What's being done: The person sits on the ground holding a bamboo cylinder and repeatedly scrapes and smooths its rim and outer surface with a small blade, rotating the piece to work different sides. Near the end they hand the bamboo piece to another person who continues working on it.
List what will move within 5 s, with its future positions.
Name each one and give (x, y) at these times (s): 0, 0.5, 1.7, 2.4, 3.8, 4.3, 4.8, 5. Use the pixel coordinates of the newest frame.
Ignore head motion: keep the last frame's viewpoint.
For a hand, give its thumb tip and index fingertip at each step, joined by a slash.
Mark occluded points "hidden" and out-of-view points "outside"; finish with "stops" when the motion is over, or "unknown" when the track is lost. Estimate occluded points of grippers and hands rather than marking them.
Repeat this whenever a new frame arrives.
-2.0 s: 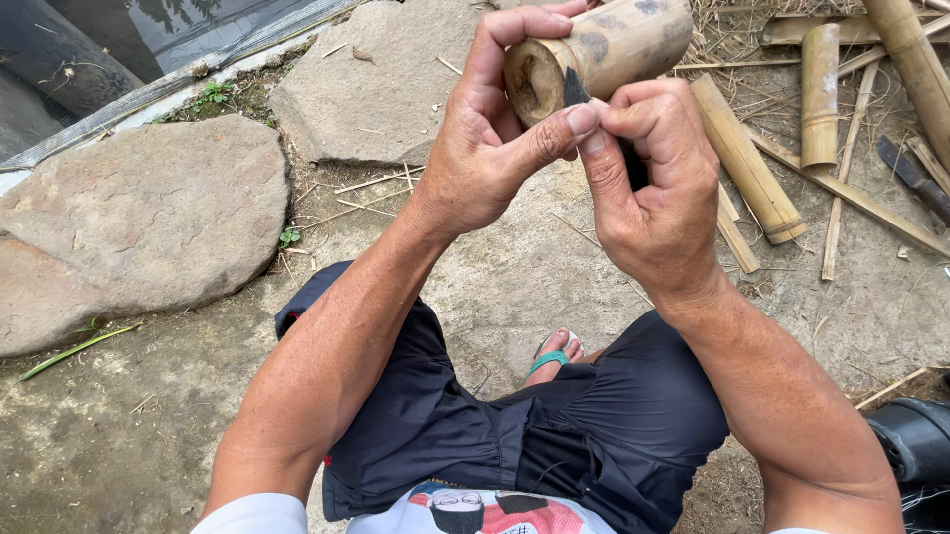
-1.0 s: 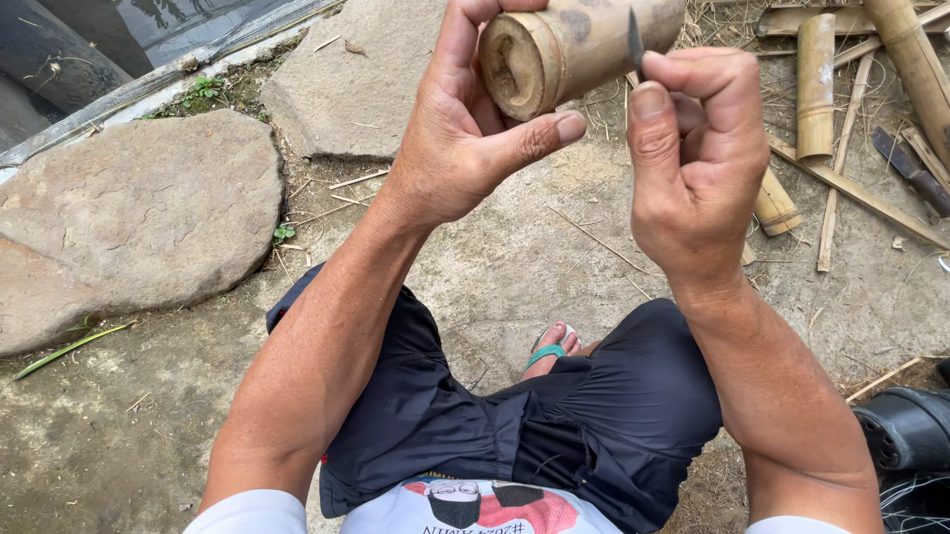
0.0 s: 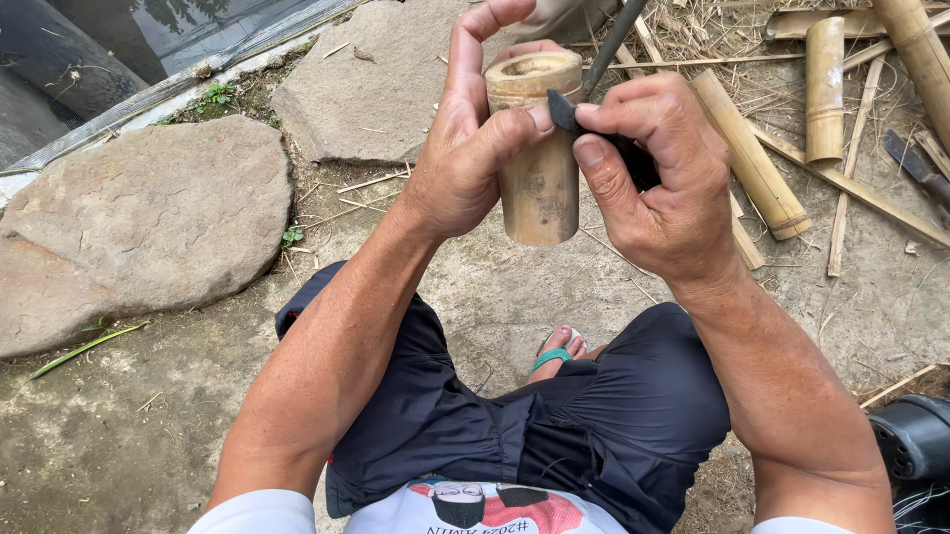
short bamboo cylinder: (536, 151) (536, 151) (524, 155) (442, 34) (537, 154) stops
black and yellow utility knife: (616, 145) (623, 157) (629, 146) (638, 89) (604, 75) (604, 163) (636, 189) (650, 197)
left hand: (543, 123)/(517, 9) (564, 166)/(539, 34) (571, 133)/(547, 70) (366, 28)/(416, 34) (466, 29)/(496, 77) (587, 163)/(614, 170) (664, 251)/(643, 205) (674, 269)/(655, 228)
right hand: (576, 141)/(592, 123) (584, 156)/(596, 141) (582, 135)/(595, 124) (631, 95)/(643, 65) (590, 83)/(594, 48) (561, 164)/(568, 156) (598, 190)/(596, 188) (612, 202)/(612, 202)

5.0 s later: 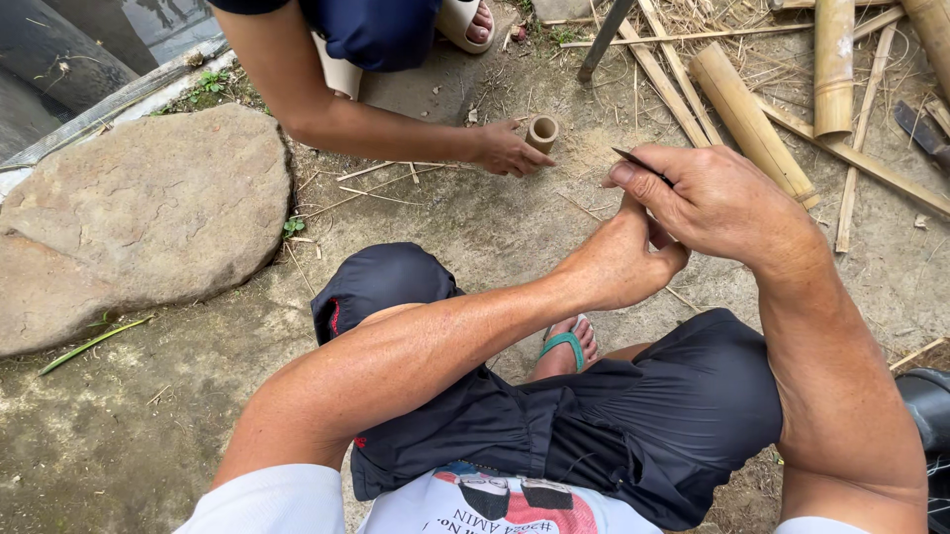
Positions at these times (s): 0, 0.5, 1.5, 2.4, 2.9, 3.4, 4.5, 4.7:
black and yellow utility knife: (658, 175) (667, 183) (677, 175) (578, 168) (562, 155) (576, 131) (531, 121) (514, 110)
left hand: (683, 248)/(662, 208) (689, 275)/(663, 248) (689, 276)/(656, 244) (584, 306)/(592, 288) (565, 308)/(579, 286) (561, 307)/(573, 287) (543, 309)/(556, 283) (540, 308)/(557, 278)
right hand: (619, 182)/(619, 182) (629, 197)/(627, 194) (624, 194)/(630, 199) (554, 142)/(552, 147) (546, 139)/(554, 134) (558, 125)/(573, 118) (544, 124)/(534, 92) (549, 142)/(543, 104)

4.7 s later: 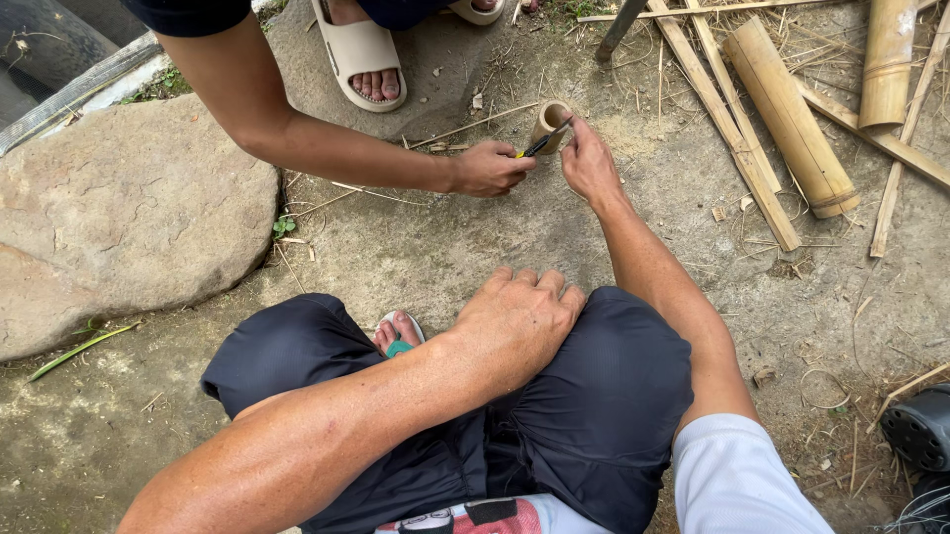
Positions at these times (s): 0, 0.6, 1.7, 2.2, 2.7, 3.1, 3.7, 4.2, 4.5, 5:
short bamboo cylinder: (549, 128) (583, 130) (640, 118) (631, 89) (659, 108) (658, 83) (673, 99) (697, 95) (708, 97) (726, 101)
left hand: (546, 327)/(566, 294) (541, 334)/(567, 299) (576, 237)/(568, 182) (655, 139)/(633, 53) (669, 144)/(674, 54) (677, 132)/(668, 26) (690, 128)/(709, 29) (693, 130)/(710, 21) (695, 143)/(693, 34) (724, 153)/(705, 56)
right hand: (559, 134)/(554, 89) (571, 127)/(584, 105) (594, 98)/(626, 75) (608, 155)/(627, 100) (618, 162)/(654, 126) (667, 144)/(730, 106) (708, 144)/(750, 133) (693, 139)/(774, 27) (666, 146)/(783, 2) (702, 107)/outside

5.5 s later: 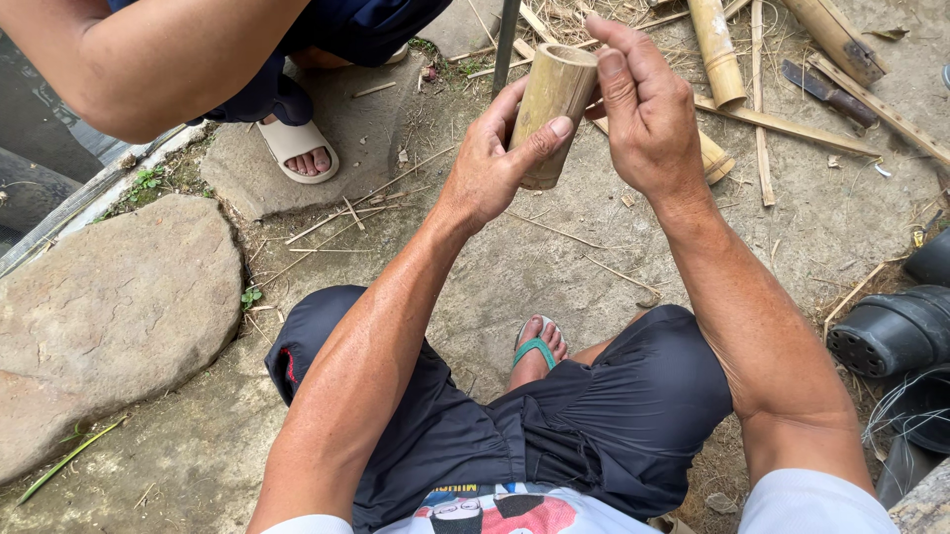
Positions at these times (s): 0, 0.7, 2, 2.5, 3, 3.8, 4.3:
short bamboo cylinder: (551, 116) (549, 121) (541, 97) (543, 92) (538, 83) (467, 1) (467, 1)
left hand: (566, 128)/(548, 75) (552, 114)/(552, 86) (550, 145)/(551, 63) (553, 146)/(555, 67) (544, 138)/(510, 73) (543, 144)/(513, 80) (485, 100)/(573, 137)
right hand: (598, 56)/(589, 15) (588, 62)/(580, 29) (555, 69)/(569, 90) (549, 71)/(568, 98) (558, 52)/(560, 69) (542, 106)/(552, 122) (460, 286)/(443, 222)

